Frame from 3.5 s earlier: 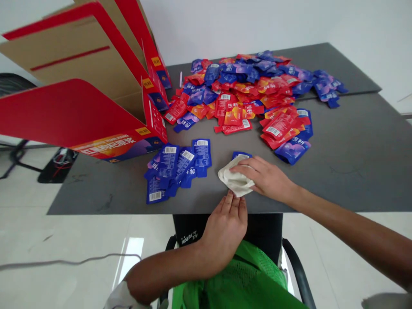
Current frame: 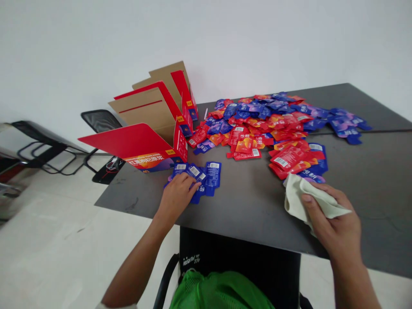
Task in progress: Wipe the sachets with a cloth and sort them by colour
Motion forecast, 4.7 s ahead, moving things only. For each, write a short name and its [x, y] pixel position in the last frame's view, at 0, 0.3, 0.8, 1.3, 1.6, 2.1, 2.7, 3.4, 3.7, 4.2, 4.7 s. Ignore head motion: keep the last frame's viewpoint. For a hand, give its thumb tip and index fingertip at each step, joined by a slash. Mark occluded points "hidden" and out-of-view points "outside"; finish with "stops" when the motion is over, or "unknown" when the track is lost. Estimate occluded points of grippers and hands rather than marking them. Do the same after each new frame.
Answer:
white cloth: [308, 199] [317, 200] [370, 219] [395, 223] [389, 219] [383, 215] [379, 211] [295, 240] [273, 233] [260, 196] [240, 201]
blue sachet: [313, 177] [313, 177] [313, 177] [319, 182] [322, 183] [322, 184] [270, 211] [249, 215] [240, 213] [224, 206] [224, 206]
left hand: [200, 183]/[198, 185] [248, 170]/[241, 173] [321, 186]/[318, 184] [305, 191]/[299, 186] [299, 190]/[298, 188] [307, 194]/[298, 192] [256, 222]/[255, 218] [230, 238]/[238, 223] [228, 241]/[238, 229] [231, 244]/[239, 233] [232, 238]/[235, 229]
right hand: [302, 198]/[310, 185] [311, 197]/[318, 186] [380, 220]/[392, 212] outside [410, 224]/outside [407, 219]/outside [397, 214]/[406, 207] [287, 234]/[282, 218] [267, 231]/[262, 217] [259, 195]/[259, 181] [243, 207]/[239, 192]

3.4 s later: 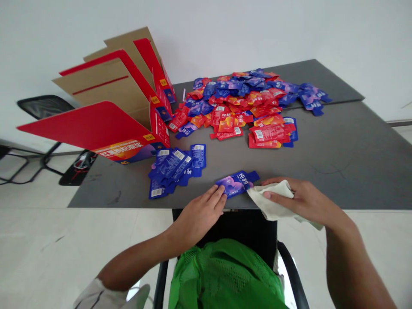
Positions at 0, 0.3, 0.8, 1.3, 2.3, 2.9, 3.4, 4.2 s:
white cloth: [273, 199] [255, 197] [243, 167] [226, 175] [228, 161] [230, 156] [227, 161] [225, 172]
blue sachet: [234, 184] [226, 182] [210, 178] stops
right hand: [267, 196]/[262, 184] [250, 196]/[246, 186] [242, 166]/[242, 154] [229, 180]/[224, 167] [233, 165]/[228, 153] [234, 161]/[228, 148] [232, 165]/[226, 154] [231, 177]/[222, 161]

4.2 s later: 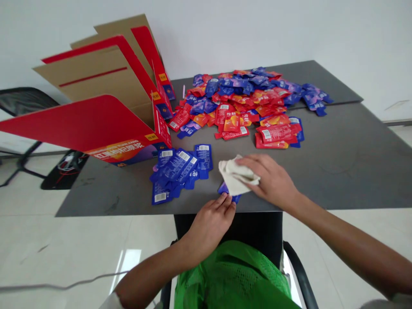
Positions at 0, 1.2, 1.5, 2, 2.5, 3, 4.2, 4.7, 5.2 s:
white cloth: [236, 175] [231, 187] [236, 162] [234, 172] [227, 192] [274, 154] [297, 176] [243, 181] [242, 184]
blue sachet: [227, 191] [227, 191] [227, 191] [227, 191] [227, 191] [244, 178] [253, 176] [248, 163] [248, 163]
left hand: [227, 213]/[233, 207] [227, 214]/[232, 208] [226, 213]/[233, 204] [226, 214]/[233, 204] [227, 214]/[232, 207] [242, 199]/[238, 192] [248, 205]/[253, 198] [248, 216]/[252, 205] [246, 214]/[251, 204]
right hand: [243, 179]/[234, 164] [238, 187]/[230, 173] [241, 166]/[236, 154] [238, 175]/[231, 162] [239, 194]/[226, 182] [275, 157]/[276, 140] [297, 173]/[301, 163] [252, 182]/[241, 172] [251, 179]/[241, 169]

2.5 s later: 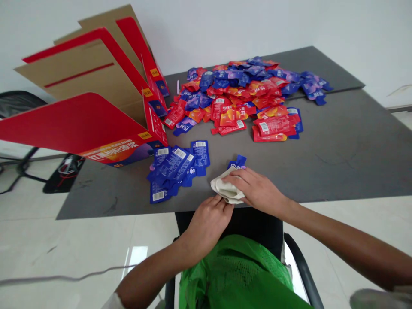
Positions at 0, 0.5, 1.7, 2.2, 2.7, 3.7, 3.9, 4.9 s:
white cloth: [226, 187] [272, 146] [297, 168] [242, 176] [241, 179] [282, 124] [284, 124] [290, 123]
blue sachet: [236, 167] [236, 173] [249, 170] [246, 157] [246, 157] [249, 164] [251, 161] [166, 159]
left hand: [226, 209]/[232, 202] [240, 194]/[237, 187] [247, 200]/[252, 192] [247, 210]/[251, 199] [246, 209]/[251, 199] [257, 177]/[245, 165] [245, 171]/[245, 171] [175, 165]/[174, 161]
right hand: [237, 189]/[224, 177] [273, 150]/[275, 132] [297, 166]/[301, 155] [251, 176]/[239, 166] [250, 174]/[239, 163] [281, 125]/[285, 111] [283, 124]/[287, 111] [287, 123]/[291, 111]

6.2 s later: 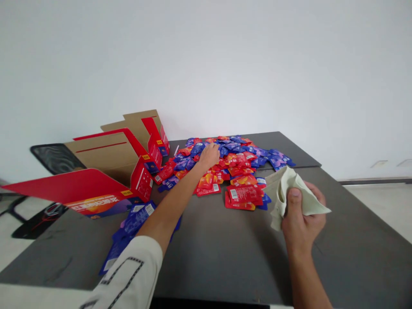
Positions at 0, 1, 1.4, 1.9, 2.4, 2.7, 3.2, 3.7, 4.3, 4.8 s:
white cloth: [291, 194] [284, 193] [282, 193] [270, 193] [226, 219] [212, 243] [208, 259] [197, 268] [208, 249] [240, 219]
blue sachet: hidden [214, 138] [221, 248] [209, 254] [205, 236] stops
left hand: [221, 153]/[220, 149] [213, 139]/[210, 142] [232, 238]/[219, 248] [215, 253]/[202, 250] outside/[205, 296] outside/[202, 298] outside/[203, 299] outside/[203, 300] outside/[203, 298] outside/[205, 294]
right hand: [292, 190]/[299, 183] [283, 188]/[291, 181] [281, 187]/[290, 180] [267, 189]/[274, 180] [225, 223]/[226, 206] [222, 250]/[210, 234] [221, 261]/[207, 243] [212, 268]/[201, 247] [217, 255]/[209, 235] [243, 224]/[241, 207]

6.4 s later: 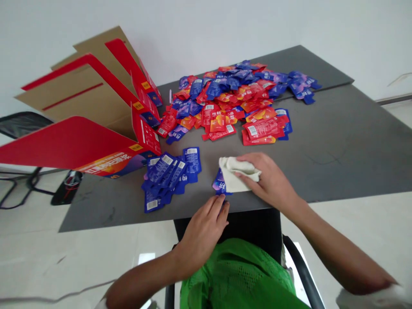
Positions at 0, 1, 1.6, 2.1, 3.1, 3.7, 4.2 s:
white cloth: [236, 173] [228, 150] [230, 149] [228, 152] [283, 165] [289, 169] [266, 168]
blue sachet: [221, 183] [226, 176] [226, 176] [226, 176] [228, 175] [225, 170] [226, 178]
left hand: [224, 219]/[228, 203] [219, 215]/[226, 204] [219, 214]/[227, 204] [220, 216]/[227, 205] [237, 192]/[225, 171] [221, 181]/[219, 165] [234, 222]/[232, 203]
right hand: [241, 178]/[237, 163] [233, 154]/[225, 143] [235, 154]/[228, 141] [234, 156]/[226, 145] [280, 165]/[287, 151] [286, 168]/[293, 156] [265, 169]/[267, 154]

